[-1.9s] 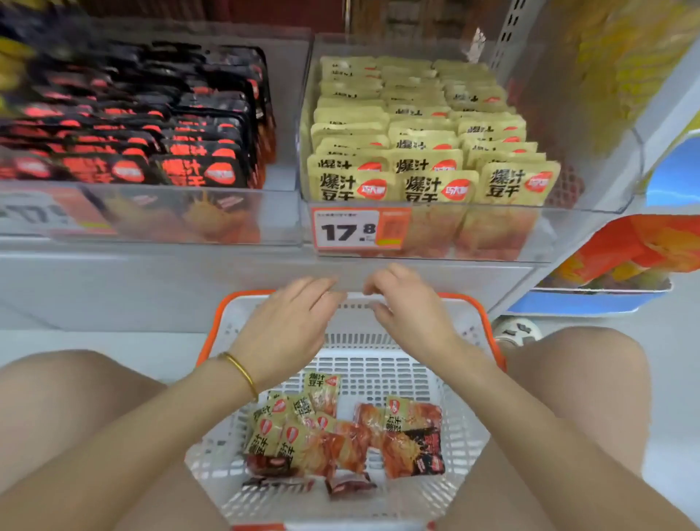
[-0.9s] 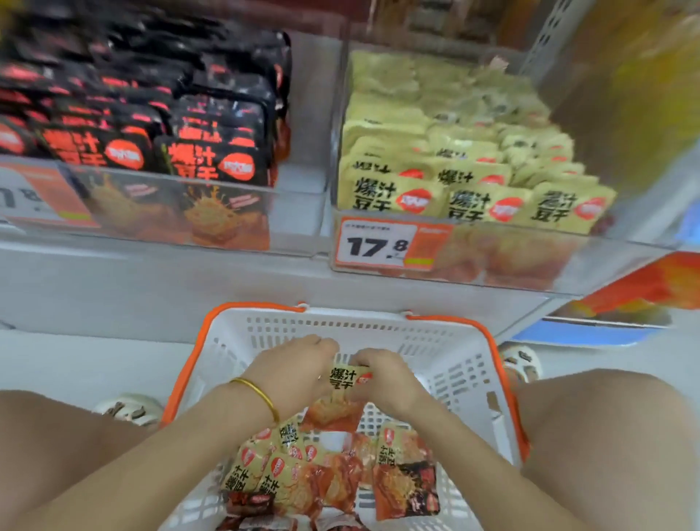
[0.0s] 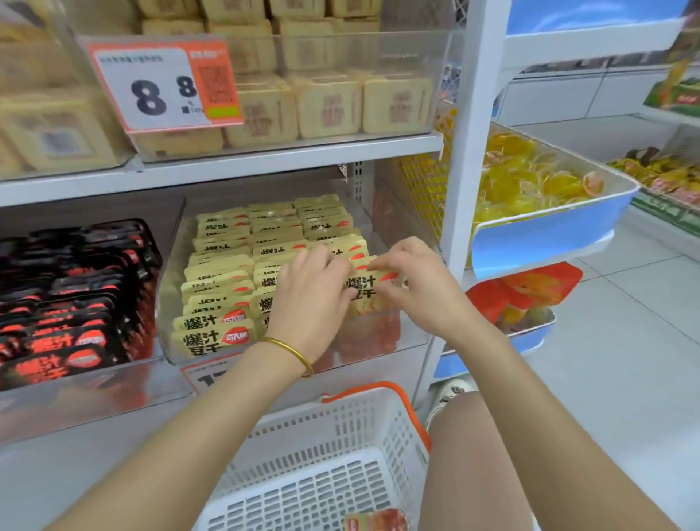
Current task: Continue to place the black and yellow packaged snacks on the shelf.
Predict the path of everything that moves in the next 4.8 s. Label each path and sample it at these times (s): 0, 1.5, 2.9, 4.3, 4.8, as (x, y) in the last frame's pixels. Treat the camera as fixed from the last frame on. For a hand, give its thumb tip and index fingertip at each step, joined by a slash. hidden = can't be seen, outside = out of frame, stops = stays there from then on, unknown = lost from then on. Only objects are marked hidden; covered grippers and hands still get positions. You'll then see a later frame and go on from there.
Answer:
yellow tofu snack packet: (366, 301) hidden (367, 345) hidden hidden
yellow tofu snack packet: hidden outside (369, 275) (396, 295) (396, 295)
left hand: (354, 286)/(347, 270) (195, 510)/(200, 490) (352, 267)/(355, 253) (235, 502)/(250, 490) (233, 506)/(247, 491)
right hand: (376, 282)/(367, 262) (247, 514)/(258, 511) (380, 276)/(377, 232) (336, 507)/(331, 508) outside/(357, 530)

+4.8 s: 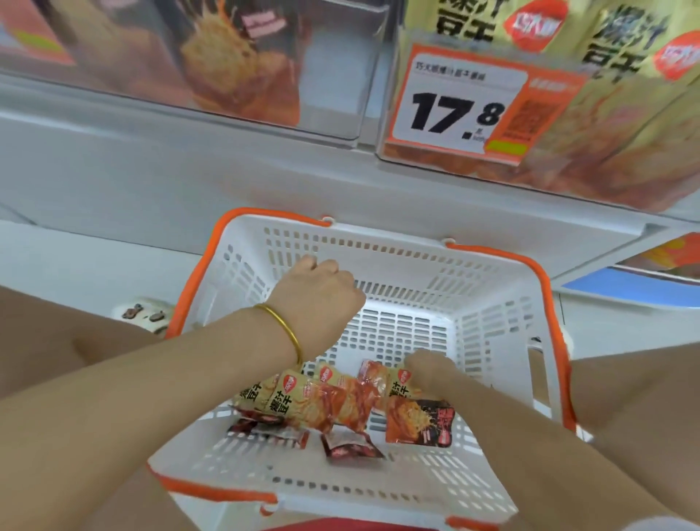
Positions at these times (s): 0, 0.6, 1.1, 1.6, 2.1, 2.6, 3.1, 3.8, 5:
yellow tofu snack packet: (409, 383) (412, 247) outside outside (496, 28) stops
yellow tofu snack packet: (376, 379) (376, 379) (376, 379) (376, 379) (376, 379) (376, 379) (401, 384) (406, 289) outside
left hand: (343, 299)/(356, 292) (410, 217)/(407, 197) outside outside (382, 148)/(380, 133) (344, 296)/(341, 278) (343, 300)/(339, 287) (378, 267)/(382, 264) outside
right hand: (417, 376)/(414, 373) (431, 220)/(441, 168) outside outside (480, 146)/(485, 136) (396, 368)/(366, 339) (384, 364)/(381, 359) (458, 289)/(461, 262) outside

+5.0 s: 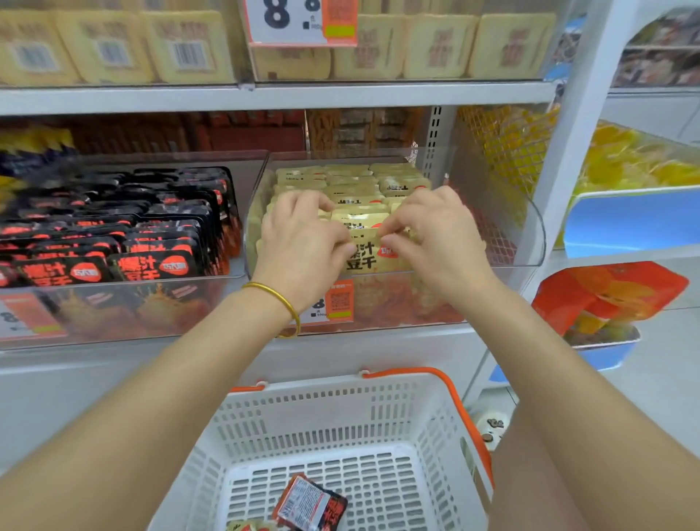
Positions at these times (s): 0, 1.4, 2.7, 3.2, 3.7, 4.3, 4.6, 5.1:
yellow tofu snack packet: (377, 261) hidden (369, 275) stops
black tofu snack packet: (310, 506) (319, 501) (46, 235) (90, 278) (93, 295) stops
yellow tofu snack packet: outside outside outside outside outside outside outside (274, 372)
left hand: (353, 241)/(346, 242) (255, 454)/(255, 439) outside (21, 241)/(23, 237) (57, 314)/(60, 307) (233, 499)/(229, 487) (233, 498)/(223, 489) (268, 364)/(260, 347)
right hand: (379, 235)/(378, 234) outside/(320, 515) (36, 234)/(37, 197) (56, 254)/(79, 241) (104, 310)/(107, 296) outside outside (283, 370)/(271, 316)

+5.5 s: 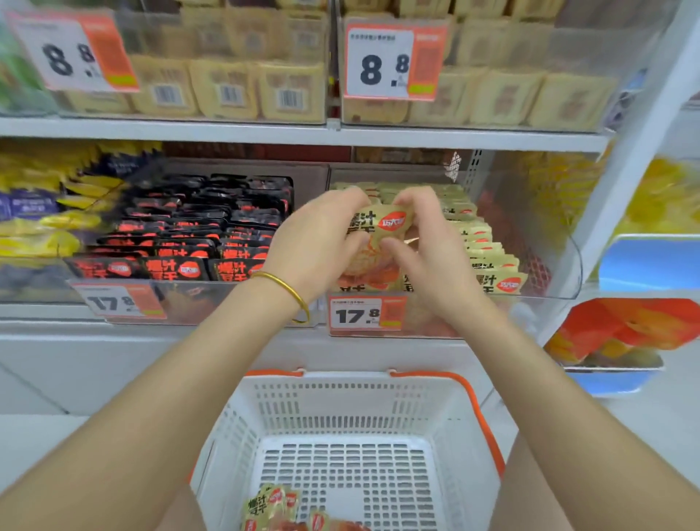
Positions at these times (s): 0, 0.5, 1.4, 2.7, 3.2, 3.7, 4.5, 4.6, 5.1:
yellow tofu snack packet: (375, 245) (372, 249) (366, 273) (365, 283) stops
yellow tofu snack packet: (334, 523) (334, 523) (334, 523) outside (367, 427) (446, 241) (421, 281) (421, 284) (438, 286)
left hand: (367, 230)/(365, 206) (370, 228)/(371, 202) (364, 251)/(352, 251) (324, 444)/(326, 430) (354, 417)/(345, 407) (441, 226)/(437, 203) (422, 263)/(416, 262) (418, 268)/(414, 263) (325, 429)/(327, 417)
right hand: (381, 241)/(389, 203) (377, 243)/(394, 216) (365, 261)/(378, 259) outside/(346, 522) (372, 434)/(368, 410) (451, 244)/(471, 211) (431, 272)/(433, 262) (437, 273)/(442, 257) (357, 470)/(356, 456)

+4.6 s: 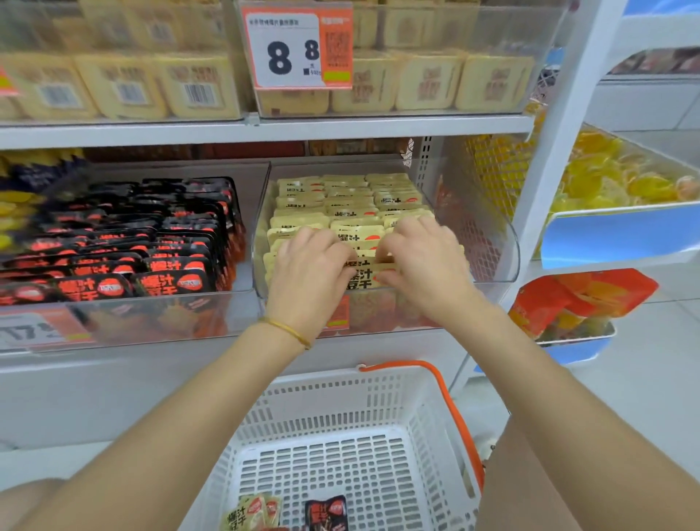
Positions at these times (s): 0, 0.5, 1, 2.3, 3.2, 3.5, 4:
yellow tofu snack packet: (366, 280) (381, 285) stops
black tofu snack packet: (326, 516) (326, 516) outside outside outside (4, 297) outside
left hand: (355, 266)/(352, 260) (282, 439)/(285, 425) (268, 448)/(272, 441) outside outside outside outside
right hand: (376, 269)/(381, 252) (323, 473)/(323, 458) outside/(331, 525) outside (3, 289)/(32, 282) (7, 281)/(23, 277) outside/(20, 263)

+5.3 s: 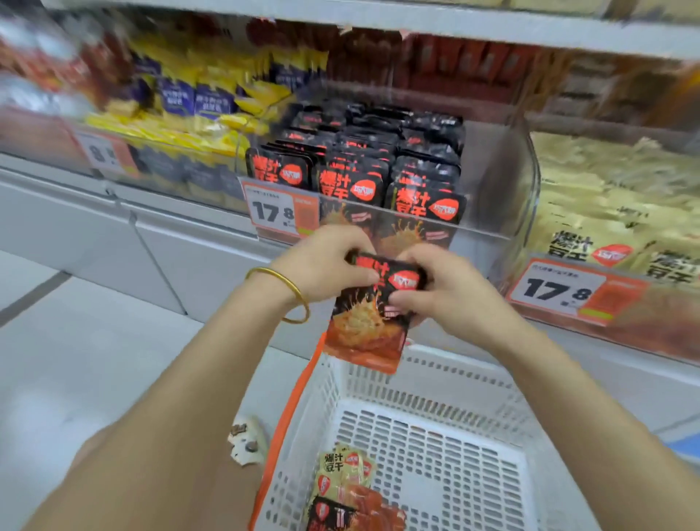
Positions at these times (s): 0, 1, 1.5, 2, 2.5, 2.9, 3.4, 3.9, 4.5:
black tofu snack packet: (372, 312) (354, 174) (346, 202) stops
black tofu snack packet: (339, 518) (339, 518) (339, 518) (339, 518) (342, 529) (377, 417) (467, 244) (468, 174) (440, 207)
left hand: (379, 270)/(372, 266) (326, 129)/(329, 130) (320, 170)/(314, 157) (354, 320)/(349, 309) (367, 361)/(366, 353) (373, 380)/(361, 359) (429, 213)/(420, 184) (395, 188)/(400, 151) (383, 198)/(394, 176)
right hand: (389, 298)/(391, 276) (357, 144)/(365, 143) (365, 185)/(368, 178) (376, 325)/(370, 319) (363, 513)/(362, 507) (397, 428)/(405, 430) (451, 225)/(469, 183) (455, 183)/(468, 152) (448, 203)/(450, 164)

